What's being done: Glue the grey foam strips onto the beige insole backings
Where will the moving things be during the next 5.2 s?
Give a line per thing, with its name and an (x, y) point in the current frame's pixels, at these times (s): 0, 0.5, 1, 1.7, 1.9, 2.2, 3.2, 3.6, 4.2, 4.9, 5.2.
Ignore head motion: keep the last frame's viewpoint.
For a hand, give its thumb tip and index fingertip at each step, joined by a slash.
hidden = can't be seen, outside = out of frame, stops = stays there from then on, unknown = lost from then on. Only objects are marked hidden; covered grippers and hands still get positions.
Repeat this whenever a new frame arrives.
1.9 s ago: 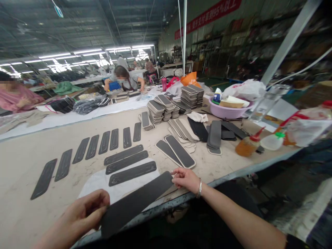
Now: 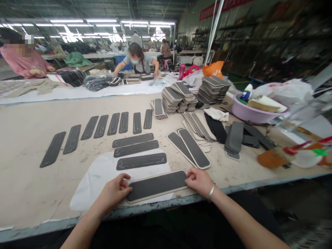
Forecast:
grey foam strip: (157, 185) (160, 186) (160, 185) (158, 186) (158, 186) (156, 186) (164, 182) (161, 183) (162, 180) (156, 182) (159, 183)
beige insole backing: (157, 187) (157, 187) (157, 187) (157, 187) (157, 187) (156, 189) (163, 184) (160, 185) (163, 182) (155, 184) (159, 185)
left hand: (131, 188)/(129, 180) (126, 188)/(128, 181) (127, 192)/(129, 185) (128, 191)/(128, 189) (127, 191)/(128, 189) (126, 191)/(128, 189) (160, 206)/(160, 181) (134, 212)/(139, 186) (133, 209)/(137, 188) (135, 208)/(137, 187) (134, 200)/(137, 182)
right hand: (187, 181)/(187, 179) (185, 181)/(187, 180) (185, 181)/(187, 180) (187, 181)/(187, 181) (189, 177)/(188, 176) (156, 219)/(154, 188) (177, 192)/(176, 171) (177, 191)/(176, 171) (141, 214)/(141, 182) (175, 181)/(172, 162) (178, 177)/(175, 168)

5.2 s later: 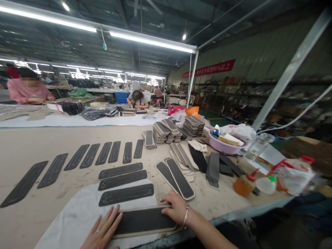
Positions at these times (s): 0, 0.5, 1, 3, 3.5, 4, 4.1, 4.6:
grey foam strip: (145, 221) (181, 177) stops
beige insole backing: (145, 222) (181, 179) stops
grey foam strip: (127, 194) (127, 194) (127, 194) hidden (148, 221) (138, 219) (138, 222) (136, 223)
beige insole backing: hidden hidden (188, 155) hidden (137, 227) stops
left hand: (116, 245)/(123, 216) (113, 234)/(119, 212) (113, 233)/(118, 212) (107, 221)/(110, 218) (111, 223)/(113, 227) (110, 214)/(105, 227) (109, 216)/(105, 229) (108, 219)/(104, 232)
right hand: (165, 210)/(163, 200) (192, 179)/(193, 172) (198, 169)/(194, 162) unknown

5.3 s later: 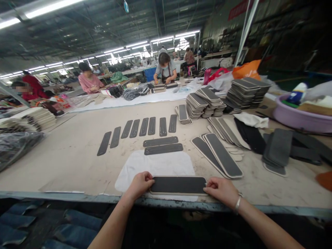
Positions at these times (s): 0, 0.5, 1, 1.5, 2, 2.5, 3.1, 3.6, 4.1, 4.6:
beige insole backing: (178, 190) (178, 190) (178, 190) (178, 190) (178, 190) (178, 190) (178, 186) (178, 185) (184, 187) (176, 185)
left hand: (152, 182)/(152, 182) (153, 180)/(152, 181) (153, 180)/(152, 181) (151, 180)/(151, 180) (151, 182)/(151, 180) (150, 181)/(151, 180) (150, 180)/(150, 179) (149, 179)/(150, 177) (188, 212)/(185, 184) (157, 203)/(160, 181)
right hand: (205, 188)/(207, 190) (206, 189)/(206, 189) (206, 188)/(206, 189) (205, 187)/(207, 190) (206, 187)/(208, 188) (208, 185)/(209, 184) (161, 209)/(164, 182) (198, 196)/(199, 176) (197, 196)/(198, 175) (190, 197)/(193, 174)

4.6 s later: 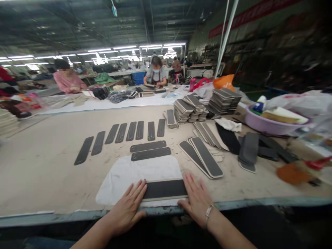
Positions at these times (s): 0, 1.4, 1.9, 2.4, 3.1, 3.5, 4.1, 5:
grey foam strip: (164, 189) (170, 186) (203, 157) stops
beige insole backing: (164, 190) (170, 187) (203, 158) stops
grey foam strip: (151, 154) (151, 154) (151, 154) (151, 154) (151, 154) (151, 154) (152, 154) (171, 187)
beige insole backing: hidden hidden hidden (218, 137) (197, 160) (172, 188) (169, 187) (168, 190)
left hand: (145, 212)/(149, 188) (144, 205)/(147, 184) unknown
right hand: (178, 201)/(181, 178) (190, 178)/(190, 178) (221, 160)/(222, 154) (234, 152)/(234, 144) (221, 148)/(215, 146) (198, 175)/(192, 173) (191, 178)/(186, 175) (194, 170)/(191, 161)

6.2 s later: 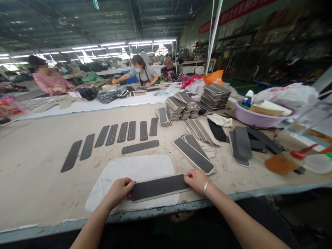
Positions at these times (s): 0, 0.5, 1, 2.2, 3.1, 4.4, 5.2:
left hand: (136, 181)/(134, 190) (136, 188)/(134, 188) (135, 187)/(134, 187) (136, 188)/(133, 186) (136, 186)/(134, 187) (141, 205)/(144, 183) (141, 203)/(143, 183)
right hand: (187, 177)/(187, 181) (186, 177)/(188, 182) (186, 177)/(188, 182) (186, 178)/(188, 182) (149, 209)/(152, 183) (172, 195)/(175, 172) (180, 185)/(180, 169)

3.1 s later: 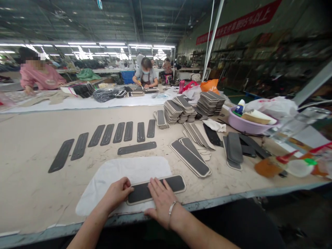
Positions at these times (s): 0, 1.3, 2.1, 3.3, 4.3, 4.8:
grey foam strip: (156, 189) (154, 188) (156, 188) (191, 154) stops
beige insole backing: (156, 190) (154, 190) (156, 189) (190, 156) stops
beige insole backing: hidden hidden hidden (204, 135) (154, 189) (154, 187)
left hand: (131, 189)/(129, 189) (136, 208)/(140, 185) (136, 206)/(139, 185) (137, 202)/(139, 181) (114, 171)/(116, 170) (118, 156)/(118, 158)
right hand: (145, 211)/(148, 185) (168, 198)/(172, 174) (177, 187)/(176, 172) (214, 150)/(209, 143) (184, 187)/(175, 187) (181, 181)/(175, 176)

